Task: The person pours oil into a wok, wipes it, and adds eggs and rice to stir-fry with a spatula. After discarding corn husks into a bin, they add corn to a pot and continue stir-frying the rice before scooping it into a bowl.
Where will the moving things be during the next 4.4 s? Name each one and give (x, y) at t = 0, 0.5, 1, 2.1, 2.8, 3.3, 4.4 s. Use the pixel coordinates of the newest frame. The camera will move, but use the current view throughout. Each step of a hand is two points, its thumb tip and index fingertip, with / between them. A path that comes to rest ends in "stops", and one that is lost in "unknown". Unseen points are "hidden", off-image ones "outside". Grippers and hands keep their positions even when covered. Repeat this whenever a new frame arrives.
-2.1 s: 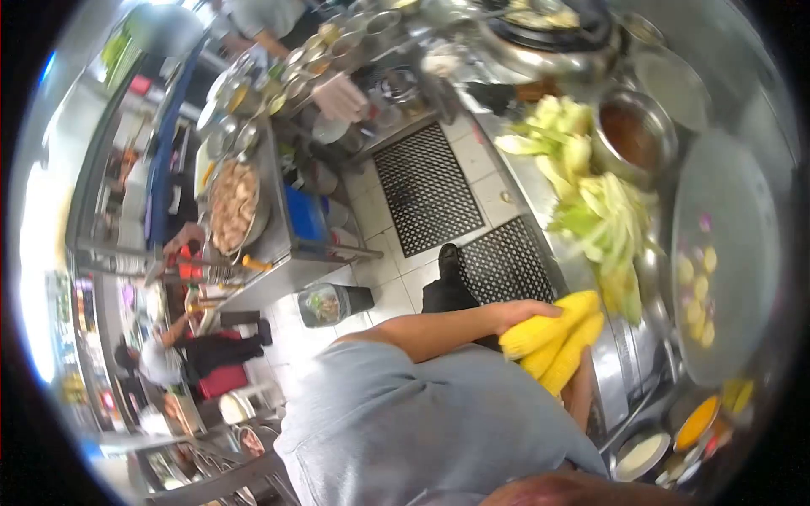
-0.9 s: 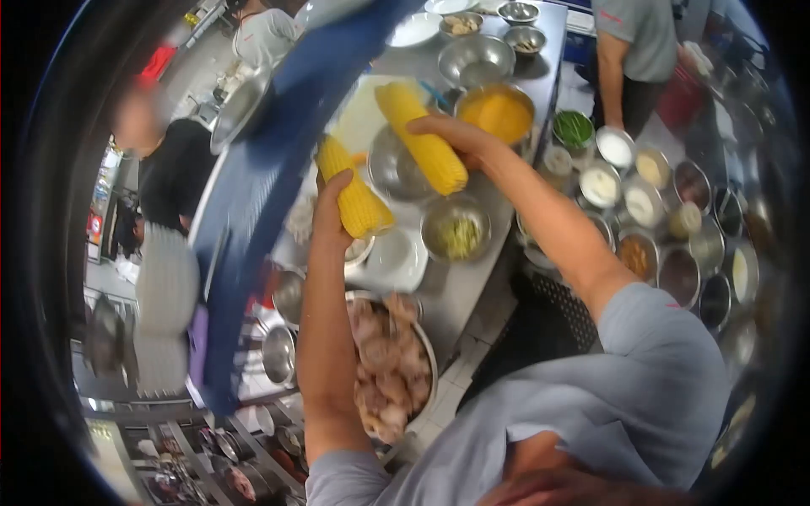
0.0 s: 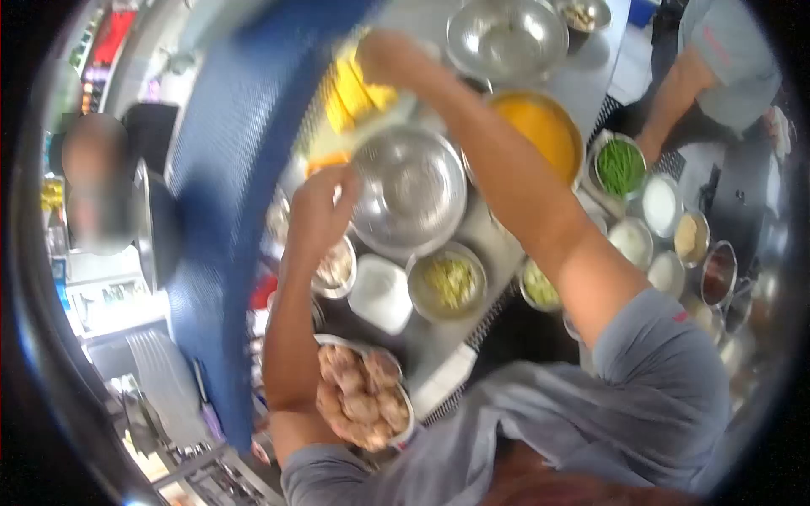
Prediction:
pile of corn husks: (491, 502) (491, 502) (491, 502) (579, 347) (620, 366) (581, 472) (491, 431)
left hand: (358, 185)/(351, 179) (438, 477)/(447, 465) (436, 468)/(432, 462) (604, 400)/(579, 379) (618, 449)/(620, 415) (573, 500)/(595, 484) (498, 472)/(499, 476)
right hand: (363, 71)/(370, 68) (482, 404)/(490, 396) (460, 450)/(467, 444) (606, 397)/(614, 384) (618, 455)/(631, 443) outside/(565, 505) (499, 465)/(494, 459)

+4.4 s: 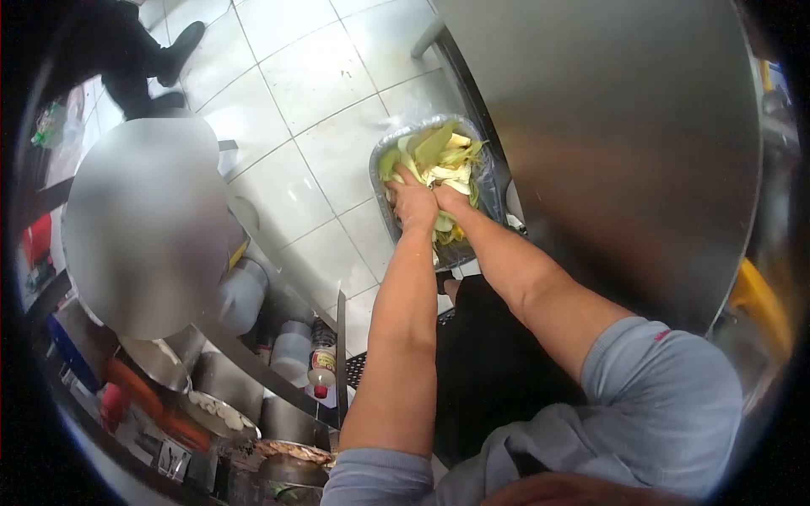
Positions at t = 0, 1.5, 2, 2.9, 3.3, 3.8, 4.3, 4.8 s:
pile of corn husks: (437, 164) hidden hidden (660, 305) (660, 305) (660, 305) hidden hidden
loose corn husk scraps: (593, 477) (593, 477) (347, 395) (560, 310) (634, 231) hidden hidden hidden
left hand: (425, 185)/(394, 165) (491, 457)/(482, 451) (353, 441)/(338, 446) (588, 357)/(582, 353) (661, 265)/(657, 253) (618, 340)/(616, 327) (522, 478)/(524, 476) outside/(342, 499)
right hand: (426, 188)/(437, 177) (513, 375)/(505, 364) (391, 441)/(361, 439) (359, 420)/(339, 418) (302, 414)/(297, 416) (413, 461)/(401, 458) outside outside/(291, 505)

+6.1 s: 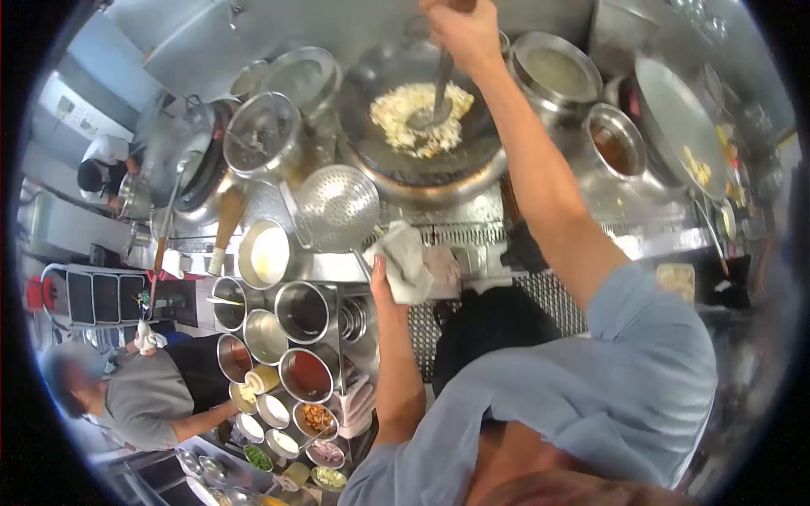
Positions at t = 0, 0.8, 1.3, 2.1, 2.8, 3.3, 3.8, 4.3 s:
black wok with fried rice: (421, 114) (425, 113) (436, 116) (449, 133) (427, 109) (433, 118) (432, 115) (404, 99)
long metal ladle with wooden handle: (444, 70) (458, 61) (468, 48) (485, 67) (455, 39) (468, 63) (500, 33) (451, 36)
white cloth: (402, 259) (424, 186) (450, 193) (461, 231) (435, 184) (434, 179) (438, 215) (403, 161)
left hand: (375, 251)/(392, 231) (427, 188)/(429, 185) (449, 191)/(445, 188) (461, 208)/(461, 205) (430, 178)/(433, 172) (433, 185)/(435, 183) (428, 190)/(422, 184) (398, 149)/(406, 146)
right hand: (416, 14)/(413, 13) outside outside outside outside outside outside outside

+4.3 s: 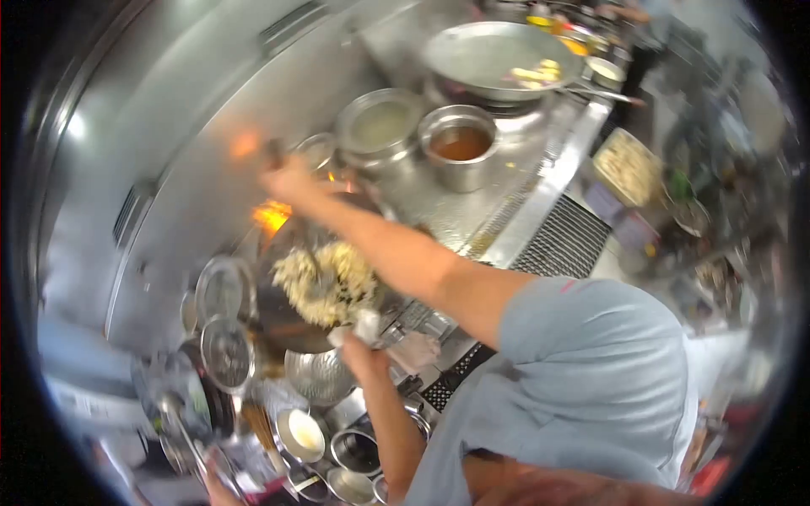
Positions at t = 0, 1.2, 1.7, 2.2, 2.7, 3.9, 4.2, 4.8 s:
black wok with fried rice: (324, 276) (355, 279) (364, 267) (374, 309) (363, 299) (344, 279) (338, 269) (338, 259)
long metal ladle with wooden handle: (304, 234) (350, 206) (386, 203) (393, 241) (380, 239) (341, 237) (321, 216) (340, 177)
white cloth: (357, 329) (416, 334) (416, 318) (429, 355) (409, 336) (391, 328) (398, 319) (383, 299)
left hand: (348, 320)/(352, 312) (397, 328)/(390, 321) (406, 318)/(400, 309) (412, 351)/(405, 337) (389, 336)/(390, 324) (383, 323)/(384, 314) (400, 322)/(401, 314) (380, 302)/(384, 295)
right hand: (261, 175)/(269, 167) (297, 110)/(306, 115) (367, 129)/(368, 129) (382, 159)/(385, 156) (354, 178)/(355, 177) (291, 201)/(291, 205) (277, 177)/(281, 179) (325, 115)/(328, 119)

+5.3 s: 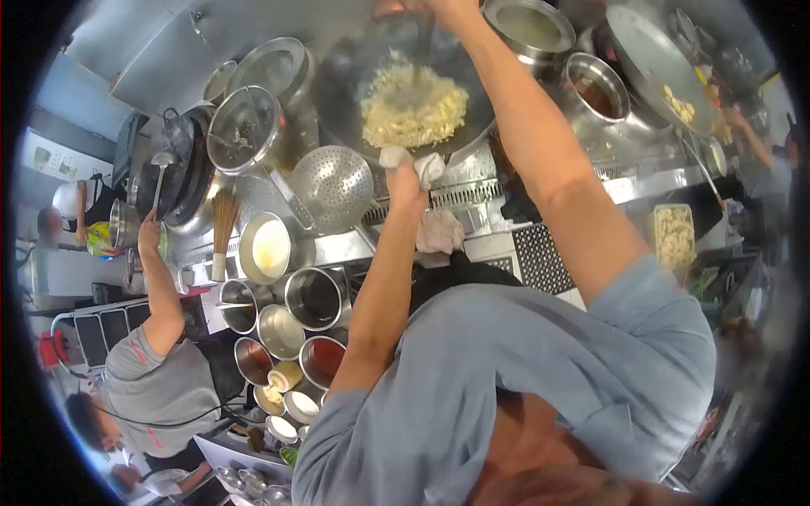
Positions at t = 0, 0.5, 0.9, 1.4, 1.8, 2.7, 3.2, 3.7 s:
black wok with fried rice: (408, 95) (409, 103) (410, 111) (407, 101) (426, 101) (543, 305) stops
long metal ladle with wooden handle: (421, 44) (421, 57) (421, 68) (433, 51) (498, 164) hidden hidden hidden
white cloth: (414, 163) (417, 178) (420, 190) (413, 180) (439, 160) (567, 407) (521, 423) (547, 383)
steel bowl for chopped greens: hidden hidden hidden hidden hidden (468, 477) (435, 458) hidden

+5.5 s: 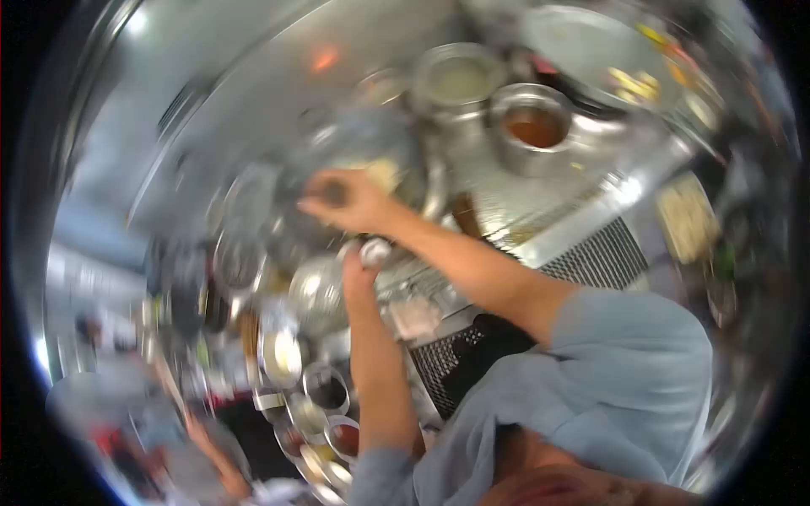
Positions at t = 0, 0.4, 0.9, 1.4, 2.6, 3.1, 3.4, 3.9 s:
black wok with fried rice: (354, 177) (358, 192) (311, 241) (320, 257) (307, 237) (307, 230) (316, 233) (302, 245)
long metal ladle with wooden handle: (335, 194) (303, 131) (321, 193) (341, 163) (330, 192) (328, 192) (307, 188) (341, 199)
white cloth: (368, 252) (390, 288) (370, 279) (388, 317) (365, 269) (360, 264) (372, 277) (364, 287)
left hand: (367, 257)/(359, 246) (376, 275)/(381, 270) (379, 290)/(380, 291) (373, 297)/(376, 292) (372, 288)/(375, 284) (357, 269)/(360, 263) (363, 274)/(369, 270) (350, 272)/(354, 267)
right hand: (312, 207)/(314, 197) (265, 76)/(268, 80) (268, 146)/(271, 148) (291, 102)/(292, 102) (269, 140)/(277, 143) (299, 157)/(298, 162) (259, 149)/(260, 149) (312, 144)/(314, 143)

